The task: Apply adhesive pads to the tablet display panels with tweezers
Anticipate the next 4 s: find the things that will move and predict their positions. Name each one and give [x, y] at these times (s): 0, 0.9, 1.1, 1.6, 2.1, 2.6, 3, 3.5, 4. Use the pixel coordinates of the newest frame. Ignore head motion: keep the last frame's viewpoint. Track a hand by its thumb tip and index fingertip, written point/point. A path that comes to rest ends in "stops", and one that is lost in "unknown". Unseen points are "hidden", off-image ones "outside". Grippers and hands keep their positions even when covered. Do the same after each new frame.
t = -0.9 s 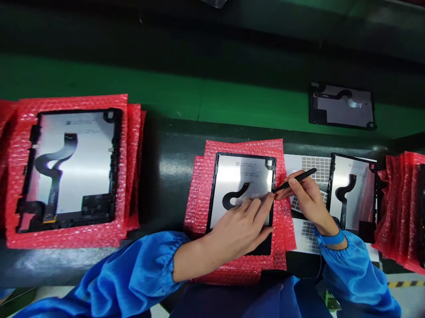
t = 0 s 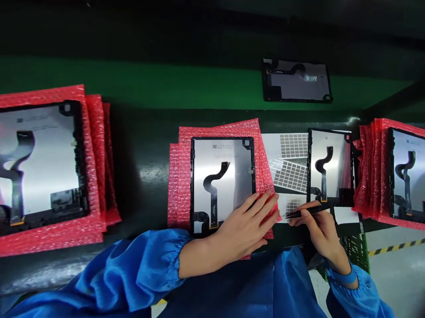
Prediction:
black tweezers: [308, 210] [302, 210] [301, 209] [263, 163] [217, 149] [217, 148] [237, 147] [264, 157] [276, 155]
left hand: [268, 242]/[279, 212] [267, 240]/[270, 215] [268, 239]/[272, 216] [250, 238]/[240, 198] [236, 216]/[232, 181] [232, 220]/[227, 188] [204, 181]/[198, 182] [195, 170]/[191, 159] unknown
right hand: [301, 211]/[296, 211] [296, 211]/[292, 211] [297, 208]/[294, 210] [259, 160]/[258, 166] [204, 147]/[213, 153] [203, 148]/[211, 153] [226, 143]/[233, 149] [262, 155]/[259, 155] [268, 154]/[268, 151]

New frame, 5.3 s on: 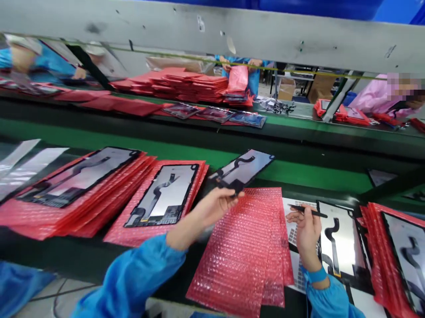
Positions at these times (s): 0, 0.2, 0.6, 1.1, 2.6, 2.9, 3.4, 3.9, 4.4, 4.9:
black tweezers: [308, 210] [316, 211] [315, 224] [312, 226] [283, 212] [281, 217] [281, 215] [282, 215] [318, 256] [318, 282]
tablet display panel: [242, 170] [238, 211] [242, 241] [245, 233] stops
left hand: [236, 191]/[235, 191] [247, 247]/[243, 243] [256, 293]/[257, 299] [268, 268]/[273, 252] [265, 256]/[268, 237] [264, 256]/[267, 237] [264, 255]/[267, 238] [265, 254]/[267, 233] [281, 296]/[289, 266] [280, 298]/[285, 277]
right hand: [306, 207]/[302, 207] [318, 207]/[312, 206] [312, 219]/[310, 222] [306, 221]/[306, 226] [279, 210]/[280, 216] [277, 214]/[277, 220] [276, 213]/[276, 220] [279, 211]/[279, 218] [312, 255]/[310, 256] [310, 278]/[307, 282]

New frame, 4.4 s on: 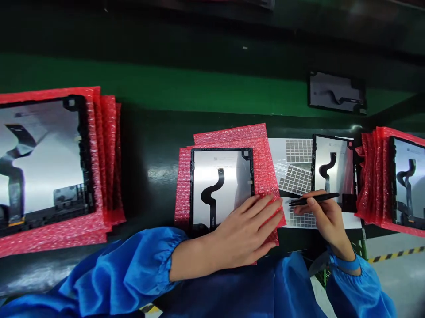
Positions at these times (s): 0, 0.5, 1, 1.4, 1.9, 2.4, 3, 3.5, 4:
black tweezers: [314, 199] [310, 218] [306, 218] [306, 216] [306, 216] [306, 217] [310, 188] [211, 158] [211, 158]
left hand: [274, 241]/[281, 213] [272, 235]/[276, 218] [272, 234]/[277, 218] [274, 234]/[278, 217] [275, 231]/[278, 217] [275, 232]/[278, 217] [267, 257]/[267, 226] [241, 231]/[232, 186] [233, 230]/[229, 193]
right hand: [308, 199]/[304, 198] [303, 217]/[298, 218] [299, 218]/[295, 219] [302, 215]/[299, 217] [301, 215]/[298, 217] [301, 216]/[297, 216] [305, 186]/[300, 190] [198, 156]/[208, 163] [198, 158]/[208, 164]

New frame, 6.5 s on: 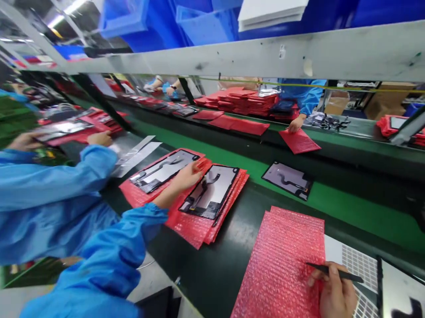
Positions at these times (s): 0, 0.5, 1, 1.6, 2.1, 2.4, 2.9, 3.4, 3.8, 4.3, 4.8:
black tweezers: [335, 272] [334, 272] [352, 275] [374, 298] [367, 296] [370, 296] [332, 260] [332, 260] [332, 261] [379, 313] outside
tablet display panel: [288, 180] [284, 176] [282, 175] [282, 282] [281, 277] [284, 269] stops
left hand: [210, 172]/[206, 164] [273, 169]/[269, 169] [272, 162]/[269, 162] [277, 225]/[274, 212] [275, 227]/[271, 209] [289, 256]/[289, 245] [310, 317]/[311, 283] [310, 317]/[311, 281] [311, 316]/[310, 275] [310, 312]/[309, 271] outside
right hand: [331, 268]/[329, 266] [333, 267]/[326, 268] [352, 270]/[343, 269] [368, 291]/[364, 292] [359, 289]/[357, 292] [365, 290]/[363, 293] [328, 256]/[326, 262] [326, 256]/[325, 263] [325, 256]/[324, 263] [370, 306]/[365, 306] outside

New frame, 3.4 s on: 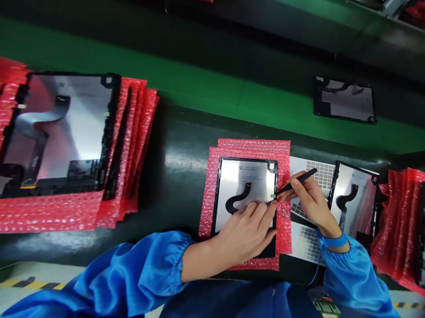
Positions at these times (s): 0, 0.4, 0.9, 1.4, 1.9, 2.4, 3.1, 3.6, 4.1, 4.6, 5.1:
black tweezers: [297, 181] [297, 182] [334, 212] [321, 252] [320, 250] [319, 247] [326, 241] [322, 246] [327, 220] [241, 170] [243, 171]
left hand: [274, 229]/[274, 203] [275, 227]/[274, 198] [273, 224]/[273, 194] [273, 271]/[290, 239] [274, 270]/[290, 238] [275, 269]/[290, 238] [270, 264]/[286, 242] [269, 265]/[284, 239] [261, 256]/[252, 240] [250, 236]/[253, 200] [245, 227]/[251, 200]
right hand: [291, 179]/[289, 184] [290, 179]/[288, 184] [328, 211]/[322, 209] [314, 249]/[308, 248] [313, 249]/[308, 247] [317, 246]/[311, 245] [324, 239]/[320, 239] [317, 244]/[312, 243] [325, 217]/[320, 219] [233, 166]/[237, 172] [233, 169]/[238, 175]

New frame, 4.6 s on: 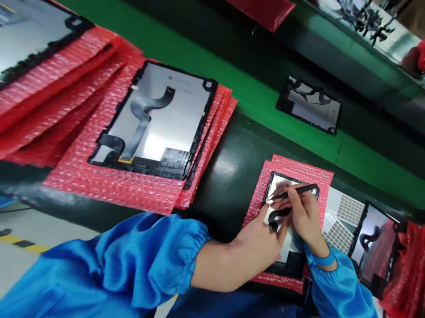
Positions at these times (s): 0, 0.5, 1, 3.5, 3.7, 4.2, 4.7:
black tweezers: [294, 192] [292, 192] [292, 192] [328, 211] [333, 213] [374, 233] [347, 237]
tablet display panel: [309, 105] [309, 105] [309, 105] [258, 53] [257, 74] [281, 211] [284, 213]
left hand: [277, 253]/[285, 218] [276, 243]/[284, 218] [272, 252]/[278, 223] [256, 14]/[254, 26] [264, 112]/[269, 107] [305, 272]/[289, 264] [308, 271]/[312, 252]
right hand: [290, 187]/[285, 191] [287, 188]/[283, 193] [286, 187]/[281, 190] [333, 210]/[317, 205] [340, 213]/[323, 207] [382, 232]/[362, 223] [348, 234]/[335, 230]

